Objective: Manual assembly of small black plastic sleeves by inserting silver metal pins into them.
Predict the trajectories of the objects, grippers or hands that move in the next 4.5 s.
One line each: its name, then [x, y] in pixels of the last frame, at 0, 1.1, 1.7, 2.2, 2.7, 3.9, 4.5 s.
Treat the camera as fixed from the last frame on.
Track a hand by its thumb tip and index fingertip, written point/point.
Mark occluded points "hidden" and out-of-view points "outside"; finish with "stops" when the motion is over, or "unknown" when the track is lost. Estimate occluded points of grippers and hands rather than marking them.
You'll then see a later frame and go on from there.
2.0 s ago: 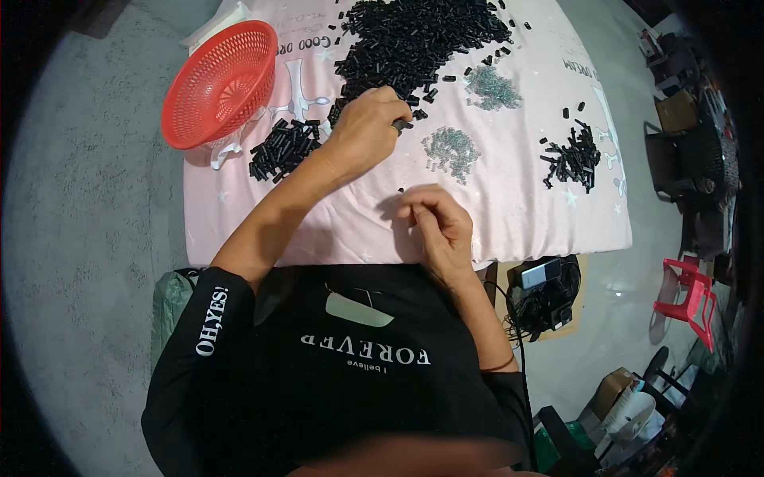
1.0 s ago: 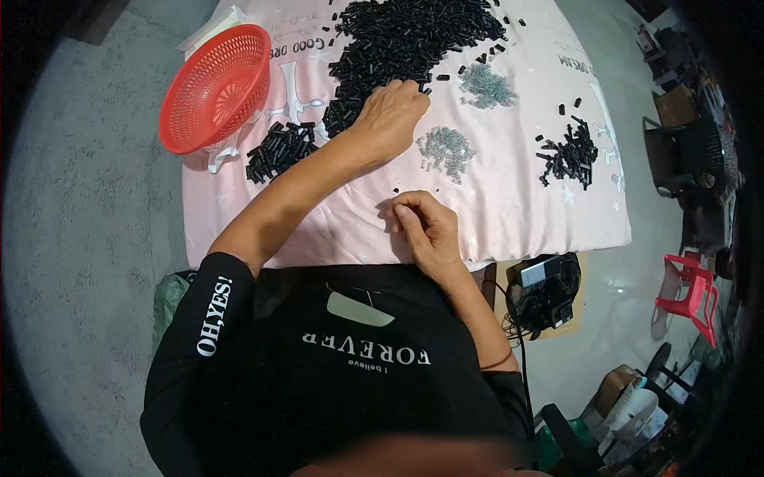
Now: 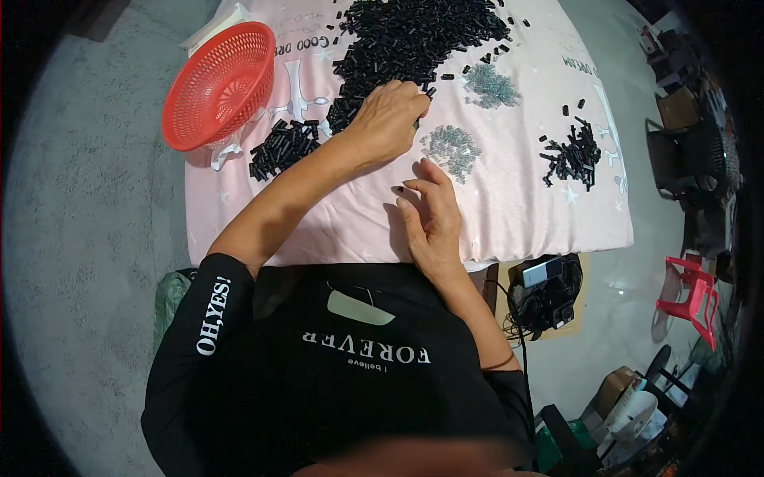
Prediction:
black plastic sleeve: hidden [422, 193] [413, 188] [397, 195] hidden hidden [402, 196]
black plastic sleeve: hidden hidden hidden hidden hidden [430, 182] [452, 186]
left hand: [406, 121]/[418, 114] [410, 195]/[414, 183] [396, 125]/[412, 119] [401, 130]/[415, 124] [417, 93]/[429, 93] [414, 187]/[422, 180] [391, 129]/[402, 125]
right hand: [404, 201]/[411, 185] [428, 193]/[423, 181] [415, 193]/[414, 190] [404, 199]/[405, 192] [403, 201]/[403, 191] [434, 190]/[435, 178] [453, 191]/[455, 183]

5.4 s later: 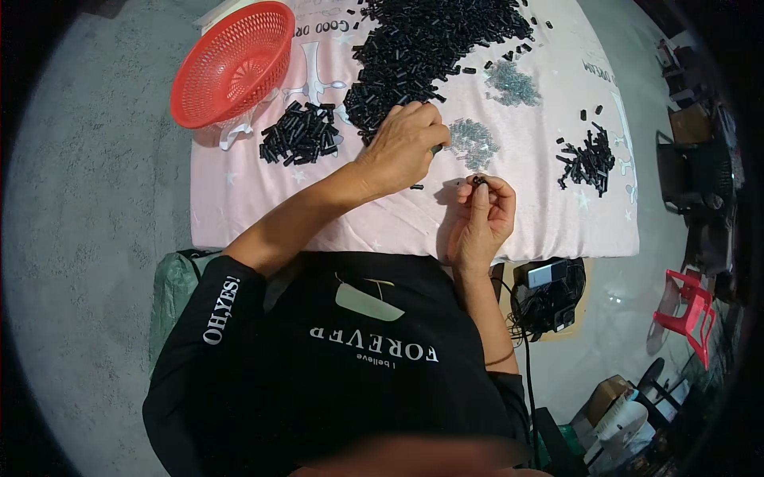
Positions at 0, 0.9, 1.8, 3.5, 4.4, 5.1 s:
black plastic sleeve: [479, 180] [473, 178] [468, 181] [458, 189] [455, 197] [442, 199]
thin black plastic insert: hidden hidden [418, 144] [452, 189] hidden hidden
left hand: [425, 145]/[441, 144] [439, 175]/[457, 169] [398, 139]/[413, 131] [418, 194]/[442, 192] [423, 199]/[470, 185] [419, 200]/[449, 187]
right hand: [482, 185]/[485, 178] [478, 184]/[478, 174] [473, 184]/[472, 175] [465, 190]/[461, 182] [463, 194]/[474, 170] [450, 202]/[460, 172]

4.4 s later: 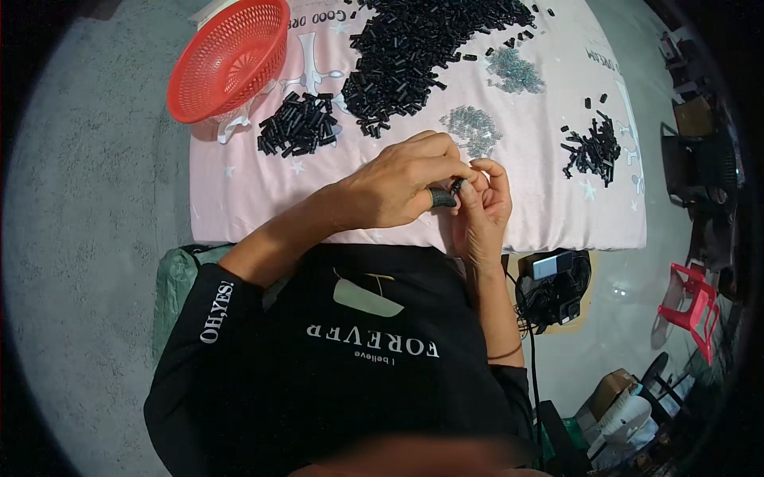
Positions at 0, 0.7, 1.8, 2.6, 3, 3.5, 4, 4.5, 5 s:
black plastic sleeve: hidden hidden hidden hidden hidden [452, 145] [467, 168] [473, 170] [475, 173]
left hand: [423, 189]/[472, 174] [419, 190]/[449, 176] [324, 122]/[330, 102] [396, 112]/[414, 104] [432, 83]/[438, 86] [429, 143]/[448, 135] [430, 139]/[436, 133] [422, 137]/[439, 132] [430, 164]/[451, 158]
right hand: [464, 183]/[475, 158] [451, 192]/[461, 161] [473, 177]/[476, 156] [480, 176]/[480, 157] [479, 174]/[480, 155] [469, 173]/[476, 156] [471, 173]/[469, 166] [480, 172]/[477, 162] [477, 172]/[477, 162]

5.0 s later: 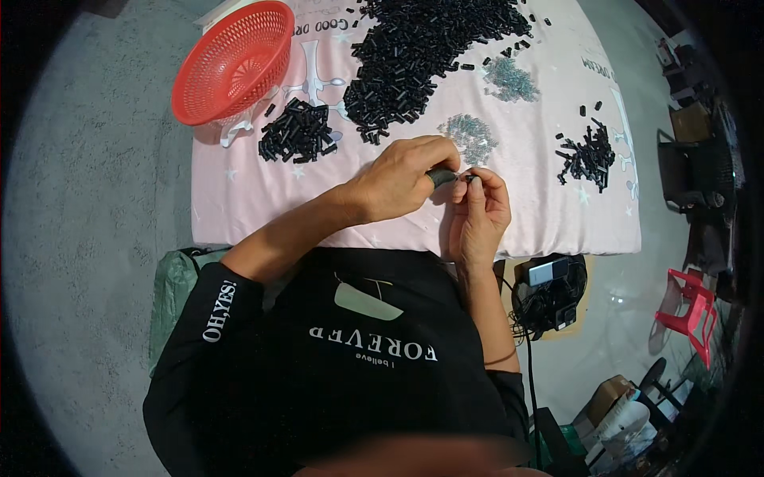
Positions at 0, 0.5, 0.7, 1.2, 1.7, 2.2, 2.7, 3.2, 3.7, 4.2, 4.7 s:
black plastic sleeve: [472, 179] [450, 175] [460, 175] [415, 183] [425, 187] stops
black plastic sleeve: [468, 67] [468, 67] [468, 67] [464, 110] [457, 162] [454, 175] [455, 177] [463, 180] [461, 178] [458, 179] [457, 185]
left hand: [428, 170]/[449, 164] [415, 157]/[436, 149] [421, 150]/[438, 147] [460, 70]/[467, 70] [445, 161]/[447, 156] [418, 150]/[424, 145] [416, 160]/[431, 153] [429, 175]/[447, 169] [430, 184]/[448, 180] [437, 170]/[451, 164] [436, 182]/[449, 173]
right hand: [474, 179]/[474, 168] [454, 183]/[455, 174] [459, 183]/[464, 176] [430, 190]/[430, 184] [447, 181]/[455, 166] [458, 183]/[456, 174] [461, 183]/[458, 172] [471, 183]/[465, 171] [463, 184]/[461, 165] [462, 185]/[458, 174] [468, 184]/[457, 179]

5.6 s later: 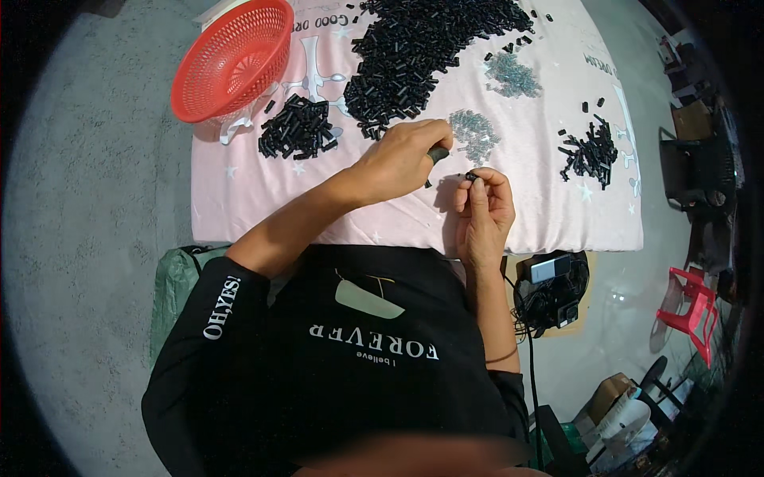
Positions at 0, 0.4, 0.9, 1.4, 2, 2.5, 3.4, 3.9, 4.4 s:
black plastic sleeve: [472, 176] [476, 178] [477, 177] [470, 169] [461, 171] [458, 173] [457, 182] [458, 186] [457, 193]
left hand: [428, 149]/[444, 144] [412, 150]/[434, 141] [405, 169]/[419, 164] [387, 173]/[406, 165] [406, 172]/[424, 161] [420, 175]/[438, 167] [433, 187]/[440, 183] [432, 190]/[468, 174] [429, 195]/[471, 185]
right hand: [477, 180]/[474, 171] [481, 182]/[479, 171] [482, 182]/[481, 173] [474, 174]/[474, 164] [469, 174]/[464, 163] [469, 175]/[461, 166] [465, 180]/[457, 172] [466, 182]/[471, 161] [465, 188]/[470, 163]

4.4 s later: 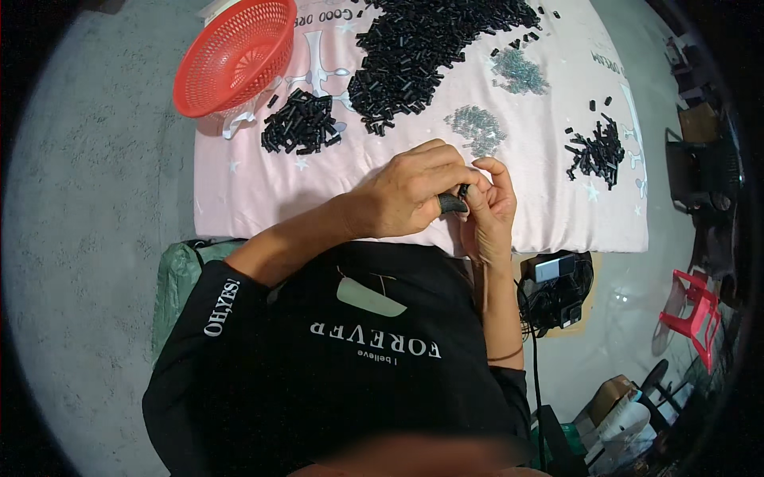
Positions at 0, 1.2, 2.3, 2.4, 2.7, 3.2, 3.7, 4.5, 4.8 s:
black plastic sleeve: hidden hidden [450, 172] [451, 172] [472, 170] [476, 171] [467, 172] stops
left hand: [434, 192]/[477, 184] [369, 112]/[381, 104] [432, 171]/[443, 157] [432, 171]/[444, 156] [415, 144]/[431, 136] [421, 152]/[439, 145] [438, 171]/[448, 162] [388, 102]/[403, 94] [391, 108]/[404, 100]
right hand: [471, 186]/[476, 161] [486, 177]/[490, 158] [453, 179]/[453, 167] [455, 179]/[454, 167] [478, 175]/[475, 165] [484, 173]/[477, 165] [471, 174]/[466, 167] stops

